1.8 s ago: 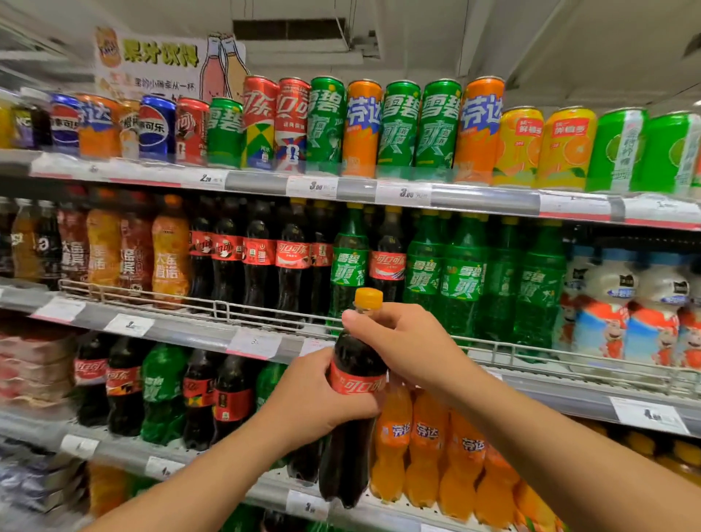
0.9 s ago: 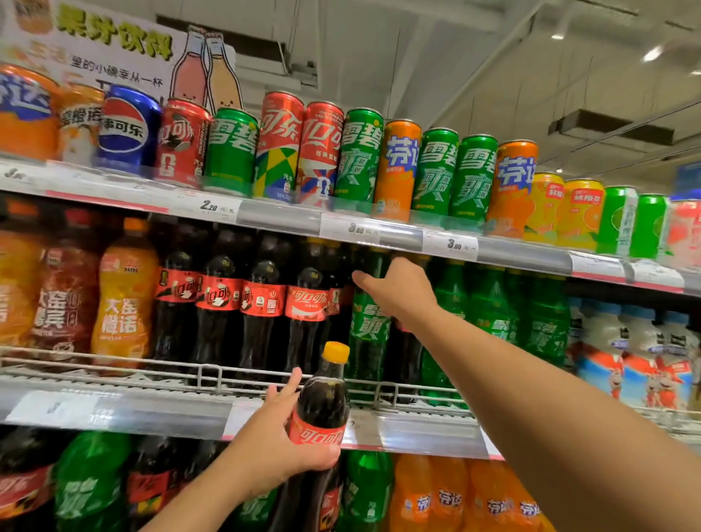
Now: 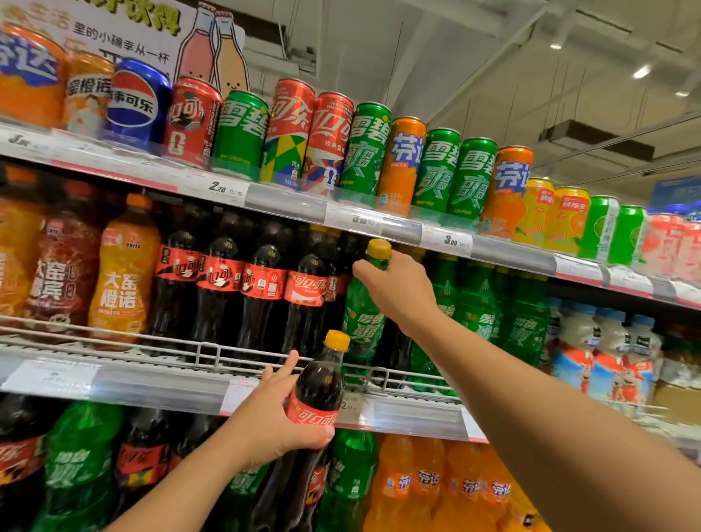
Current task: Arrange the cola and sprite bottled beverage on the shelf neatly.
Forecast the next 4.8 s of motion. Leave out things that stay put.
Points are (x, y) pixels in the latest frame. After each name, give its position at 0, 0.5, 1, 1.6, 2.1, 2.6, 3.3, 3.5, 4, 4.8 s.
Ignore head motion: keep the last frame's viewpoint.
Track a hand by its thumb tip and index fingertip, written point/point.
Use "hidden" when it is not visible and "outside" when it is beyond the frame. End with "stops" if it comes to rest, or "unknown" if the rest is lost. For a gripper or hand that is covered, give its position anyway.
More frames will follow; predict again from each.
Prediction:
cola bottle with yellow cap: hidden (309, 438) (395, 440) (460, 431) (456, 421) (459, 422) (453, 423) (451, 424) (449, 440) (427, 459)
green Sprite bottle: (366, 310) (404, 308) (538, 366) (608, 348) (565, 349) (535, 337) (505, 335) stops
right hand: (358, 265)/(380, 281) (414, 256)/(421, 273) (562, 303)/(560, 321) (638, 298)/(632, 317) (582, 308)/(584, 330) (538, 282)/(540, 299) (499, 299)/(517, 282) (501, 308)/(519, 282) (511, 366)/(508, 339) (445, 429)/(452, 409)

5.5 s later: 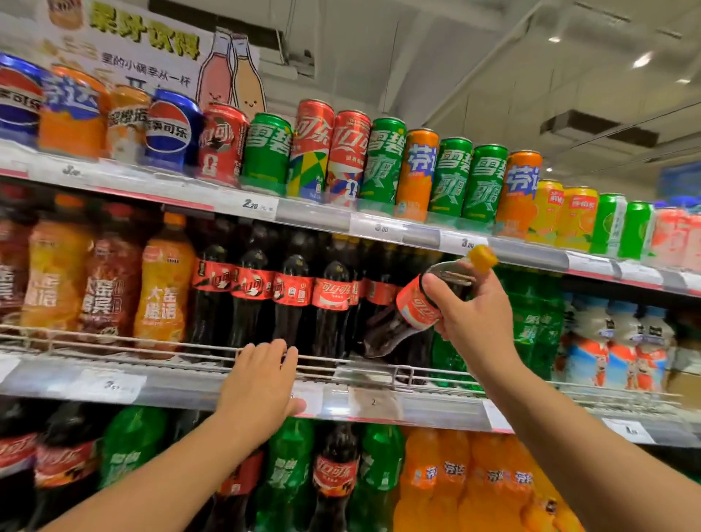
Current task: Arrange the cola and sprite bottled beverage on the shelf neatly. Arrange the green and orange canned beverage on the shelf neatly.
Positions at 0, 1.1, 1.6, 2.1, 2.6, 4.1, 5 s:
cola bottle with yellow cap: (421, 305) (380, 306) stops
left hand: (308, 398)/(295, 338) (287, 378)/(296, 367) (285, 381)/(293, 368) (286, 386)/(293, 365) (304, 399)/(293, 350) (407, 235)/(396, 227) (408, 232)/(400, 225)
right hand: (426, 275)/(441, 270) (372, 265)/(391, 272) (368, 268)/(391, 262) (396, 349)/(406, 315) (412, 409)/(421, 366) (529, 156)/(534, 137) (485, 156)/(486, 141)

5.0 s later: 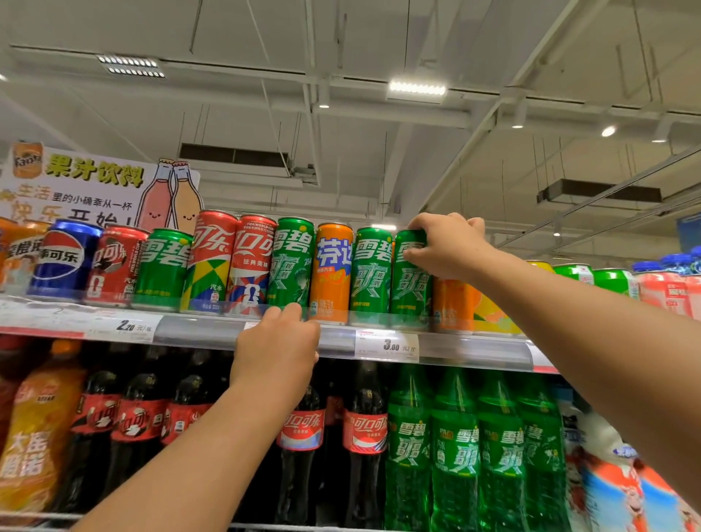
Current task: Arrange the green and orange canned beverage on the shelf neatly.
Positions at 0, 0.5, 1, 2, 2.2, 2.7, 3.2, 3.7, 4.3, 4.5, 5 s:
tall green Sprite can: (411, 279) (413, 277) (422, 243) (268, 346) (272, 344) (284, 353) (284, 349) (289, 353) stops
tall orange Fanta can: (332, 273) (332, 273) (332, 273) (332, 273) (332, 273) (329, 268) (325, 266) (397, 222) (406, 272) (408, 278) (406, 283)
left hand: (315, 338)/(308, 331) (313, 338)/(309, 328) (326, 344)/(309, 335) (297, 344)/(294, 299) (290, 343)/(291, 302) (295, 350)/(289, 298) (295, 346)/(293, 297) (303, 354)/(287, 287) (302, 360)/(289, 289) (304, 361)/(291, 290) (301, 352)/(292, 291)
right hand: (404, 242)/(406, 226) (392, 255)/(411, 230) (401, 227)/(427, 188) (340, 222)/(341, 214) (345, 242)/(341, 223) (310, 240)/(335, 220) (308, 236)/(334, 221) (393, 187)/(408, 165) (392, 241)/(413, 233) (393, 250)/(420, 253) (352, 241)/(350, 216)

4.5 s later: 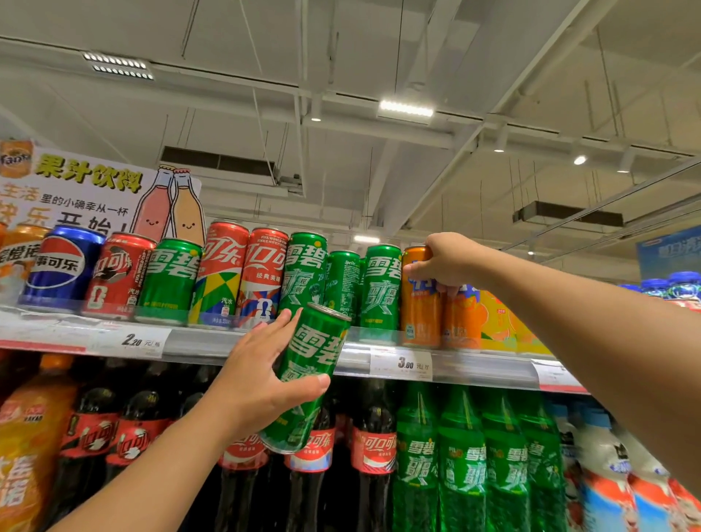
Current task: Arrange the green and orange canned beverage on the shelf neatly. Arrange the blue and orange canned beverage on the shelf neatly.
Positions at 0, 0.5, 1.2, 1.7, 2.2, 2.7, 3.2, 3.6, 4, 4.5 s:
tall green Sprite can: (306, 376) (303, 373) (302, 369) (349, 251) (345, 288) (343, 290) (344, 284) stops
left hand: (326, 380)/(307, 306) (323, 371)/(307, 307) (319, 352)/(302, 303) (306, 365)/(320, 325) (301, 362)/(322, 323) (302, 362)/(321, 323) (300, 364)/(318, 328) (275, 397)/(303, 332) (98, 382)/(148, 321) (99, 409)/(132, 321)
right hand: (403, 268)/(428, 271) (370, 259)/(367, 234) (288, 321)/(307, 281) (339, 213)/(352, 190) (324, 257)/(334, 233) (327, 274)/(334, 244) (340, 383)/(340, 336) (338, 399)/(339, 327) (339, 399)/(340, 327) (315, 405)/(336, 329)

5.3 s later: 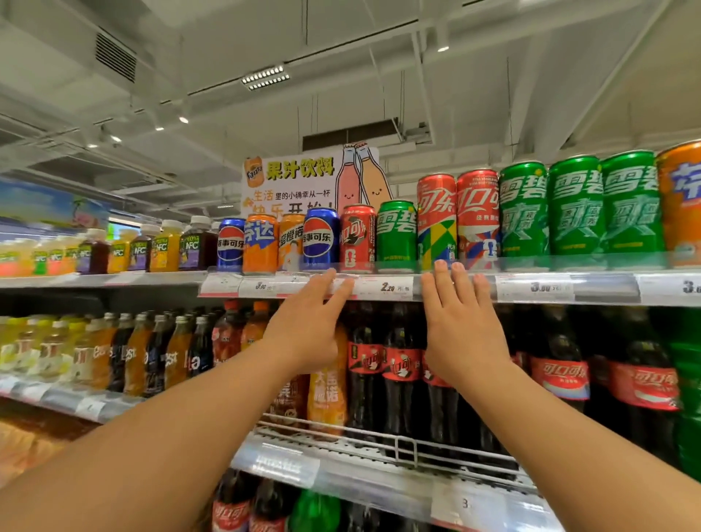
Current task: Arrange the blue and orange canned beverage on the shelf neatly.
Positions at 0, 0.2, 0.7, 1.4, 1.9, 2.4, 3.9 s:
blue Pepsi can: (321, 239) (321, 239) (321, 239) (320, 240) (320, 240) (317, 239) (241, 222)
short orange Fanta can: (261, 243) (261, 243) (261, 243) (261, 243) (261, 243) (268, 246) (184, 257)
left hand: (333, 332)/(353, 272) (287, 332)/(294, 272) (273, 324)/(284, 275) (278, 322)/(287, 277) (277, 322)/(287, 276) (258, 237)/(256, 205) (183, 254)/(165, 212)
right hand: (436, 320)/(430, 261) (436, 324)/(429, 263) (319, 313)/(319, 263) (312, 226)/(318, 205) (303, 231)/(313, 210) (295, 229)/(316, 219) (225, 208)/(240, 186)

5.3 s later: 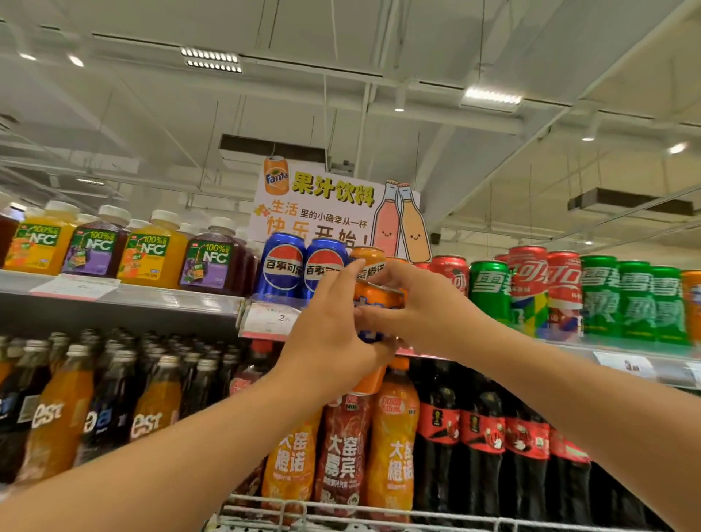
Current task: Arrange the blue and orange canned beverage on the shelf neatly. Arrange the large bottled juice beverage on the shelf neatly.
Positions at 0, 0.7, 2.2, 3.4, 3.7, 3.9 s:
short orange Fanta can: (372, 335) (411, 267) (405, 283) stops
left hand: (398, 336)/(368, 248) (325, 375)/(343, 309) (319, 394)/(336, 320) (264, 407)/(253, 363) (275, 413)/(254, 348) (271, 414)/(255, 352)
right hand: (350, 310)/(364, 283) (399, 242)/(410, 227) (410, 399)/(407, 333) (405, 432)/(412, 395) (382, 399)/(407, 365) (381, 411)/(401, 376)

